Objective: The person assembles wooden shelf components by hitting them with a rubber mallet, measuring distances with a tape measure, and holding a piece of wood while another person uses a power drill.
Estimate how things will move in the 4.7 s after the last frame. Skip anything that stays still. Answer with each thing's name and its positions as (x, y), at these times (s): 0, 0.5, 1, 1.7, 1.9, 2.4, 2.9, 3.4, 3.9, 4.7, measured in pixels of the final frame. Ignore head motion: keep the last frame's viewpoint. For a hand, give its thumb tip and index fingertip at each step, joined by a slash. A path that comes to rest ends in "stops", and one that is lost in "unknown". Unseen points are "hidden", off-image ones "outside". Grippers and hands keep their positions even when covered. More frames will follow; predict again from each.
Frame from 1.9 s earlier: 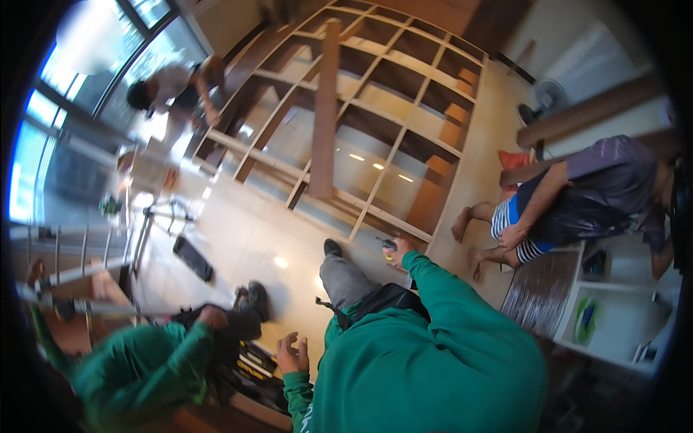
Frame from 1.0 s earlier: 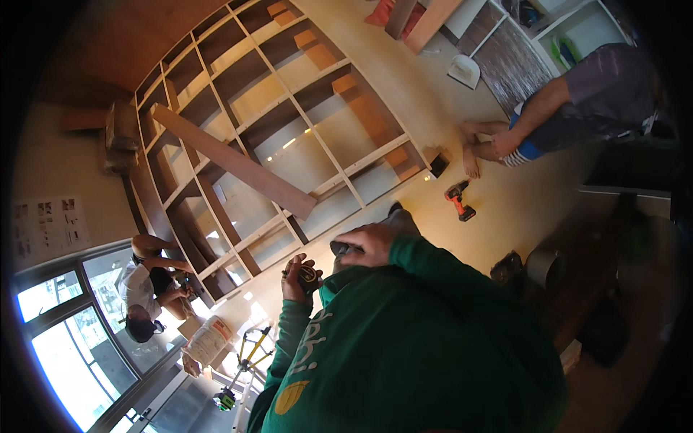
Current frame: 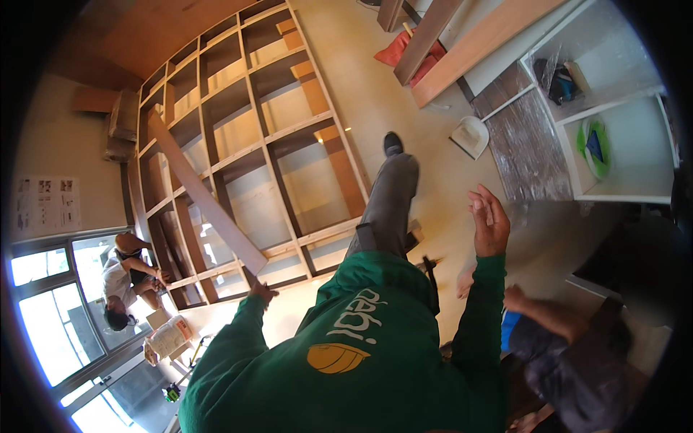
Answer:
rubber mallet with black head and wooden handle: (408, 30) (408, 30) (408, 30) (427, 50) (428, 53) (414, 26) (352, 16) (285, 30) (267, 5) (257, 44)
black and yellow tape measure: (261, 289) (318, 125) (297, 205) (383, 71) (383, 51) (438, 75) (469, 102) (445, 57) (432, 65) (617, 218)
left hand: (278, 290)/(268, 294) (334, 120)/(324, 130) (309, 194)/(301, 212) (393, 66)/(385, 76) (391, 47)/(386, 52) (439, 65)/(441, 77) (466, 90)/(473, 101) (437, 50)/(446, 55) (427, 58)/(431, 67) (624, 202)/(612, 257)
right hand: (477, 200)/(481, 186) (447, 69)/(452, 65) (411, 12)/(424, 11) (415, 40)/(414, 35) (421, 46)/(416, 44) (413, 19)/(417, 15) (362, 8)/(366, 3) outside/(312, 1) outside (268, 48)/(273, 46)

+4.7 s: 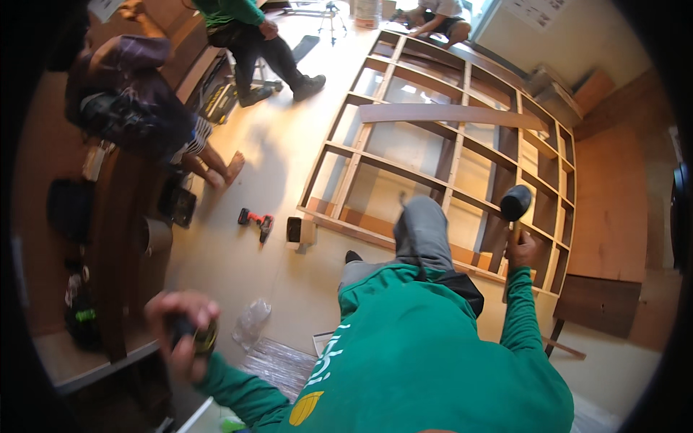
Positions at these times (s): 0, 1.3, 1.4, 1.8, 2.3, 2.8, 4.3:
rubber mallet with black head and wooden handle: (516, 225) (462, 211) (464, 204) (460, 153) (439, 127) (439, 109) (434, 74)
black and yellow tape measure: (193, 332) (313, 121) (314, 138) (268, 241) (279, 136) (288, 47) (363, 35)
left hand: (196, 351)/(175, 302) (323, 110)/(321, 117) (326, 130)/(324, 137) (277, 234)/(270, 243) (290, 137)/(287, 141) (294, 48)/(293, 52) (370, 37)/(363, 36)
right hand: (506, 228)/(506, 235) (462, 215)/(467, 224) (463, 207)/(468, 216) (456, 156)/(464, 164) (432, 127)/(437, 133) (430, 112)/(434, 122) (432, 77)/(433, 79)

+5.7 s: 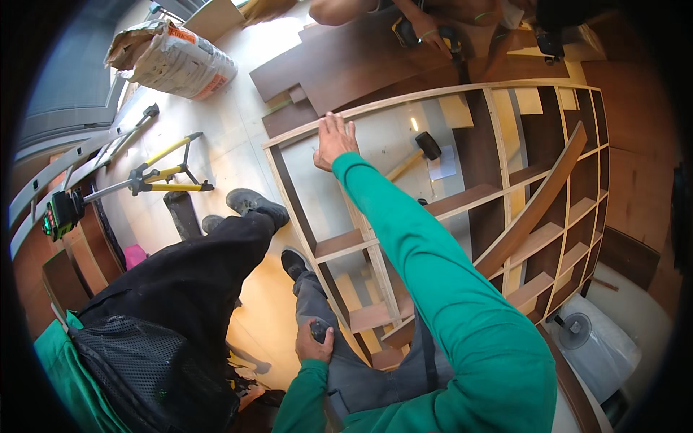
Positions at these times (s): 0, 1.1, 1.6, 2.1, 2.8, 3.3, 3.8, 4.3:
rubber mallet with black head and wooden handle: (409, 161) (409, 161) (409, 161) (409, 161) (409, 161) (409, 161) (414, 164) (411, 218)
black and yellow tape measure: (318, 330) (330, 324) (329, 323) (327, 324) (354, 289) (346, 245) (328, 233) (297, 239)
left hand: (330, 330)/(314, 321) (337, 326)/(323, 316) (338, 324)/(324, 315) (337, 325)/(322, 316) (370, 286)/(349, 282) (339, 232)/(344, 234) (336, 226)/(333, 227) (314, 233)/(294, 235)
right hand: (325, 152)/(329, 116) (430, 301)/(443, 290) (430, 297)/(444, 288) (428, 297)/(443, 287) (410, 246)/(413, 233) (361, 231)/(358, 214) (400, 162)/(405, 166) (407, 237)/(406, 229)

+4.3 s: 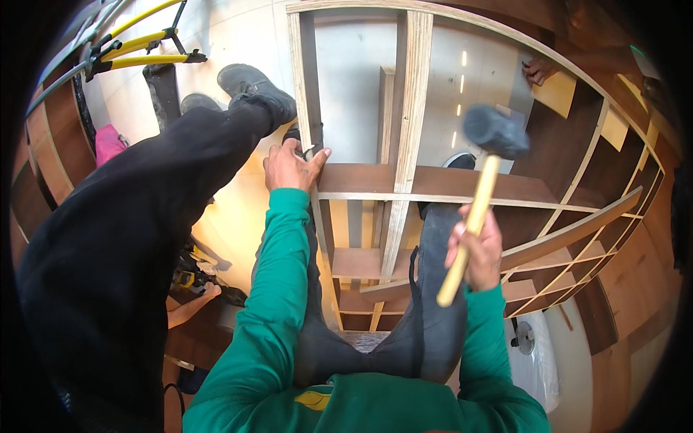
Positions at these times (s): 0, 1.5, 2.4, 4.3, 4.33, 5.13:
rubber mallet with black head and wooden handle: (479, 206) (370, 168) (357, 136) (485, 114) (481, 113) (471, 123)
black and yellow tape measure: (300, 155) (306, 168) (309, 170) (355, 146) (355, 144) (403, 160)
left hand: (327, 154)/(298, 147) (323, 176)/(309, 171) (327, 178)/(311, 173) (345, 120)/(350, 116) (343, 118)/(352, 117) (389, 128)/(385, 138)
right hand: (460, 226)/(461, 211) (361, 175)/(365, 174) (348, 131)/(347, 135) (474, 108)/(469, 111) (470, 109)/(467, 113) (402, 174)/(406, 126)

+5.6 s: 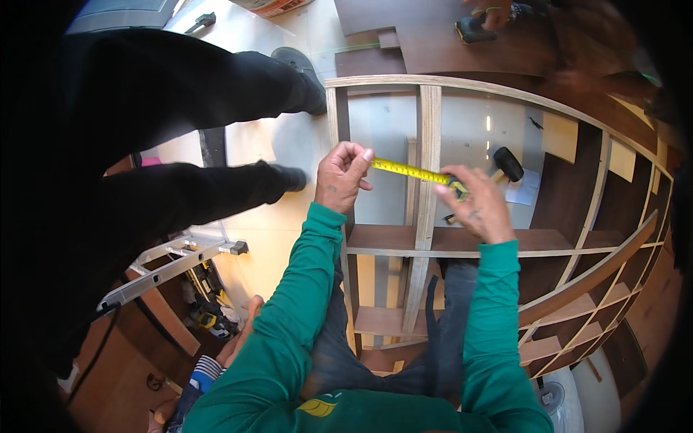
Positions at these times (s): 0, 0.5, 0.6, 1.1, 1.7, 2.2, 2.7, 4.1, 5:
black and yellow tape measure: (457, 188) (507, 128) (501, 121) (489, 104) (486, 100) (484, 101) (480, 102) (470, 102) (460, 100)
left hand: (373, 152)/(369, 156) (347, 132)/(328, 123) (351, 138)/(331, 126) (356, 152)/(339, 137) (357, 151)/(340, 137) (357, 151)/(340, 138) (358, 152)/(341, 139) (362, 153)/(345, 139) (363, 155)/(345, 139)
right hand: (441, 191)/(448, 175) (494, 122)/(497, 121) (490, 116)/(494, 117) (479, 100)/(483, 101) (475, 94)/(482, 94) (475, 96)/(479, 92) (471, 98)/(476, 95) (459, 99)/(463, 95) (450, 98)/(455, 94)

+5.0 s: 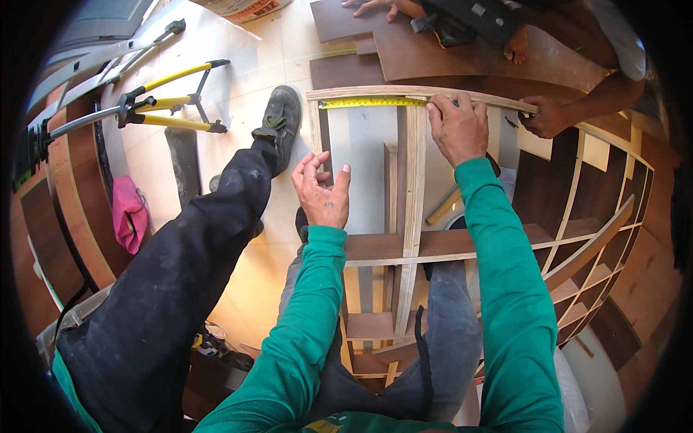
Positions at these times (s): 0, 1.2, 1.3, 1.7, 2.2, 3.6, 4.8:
black and yellow tape measure: (443, 109) (467, 422) (428, 427) outside outside (384, 418) (394, 390)
left hand: (347, 170)/(328, 154) (424, 333)/(416, 301) (450, 313)/(429, 273) unknown
right hand: (434, 107)/(438, 103) (473, 421)/(468, 416) (431, 427)/(427, 421) outside outside (381, 418)/(384, 415) (389, 390)/(392, 387)

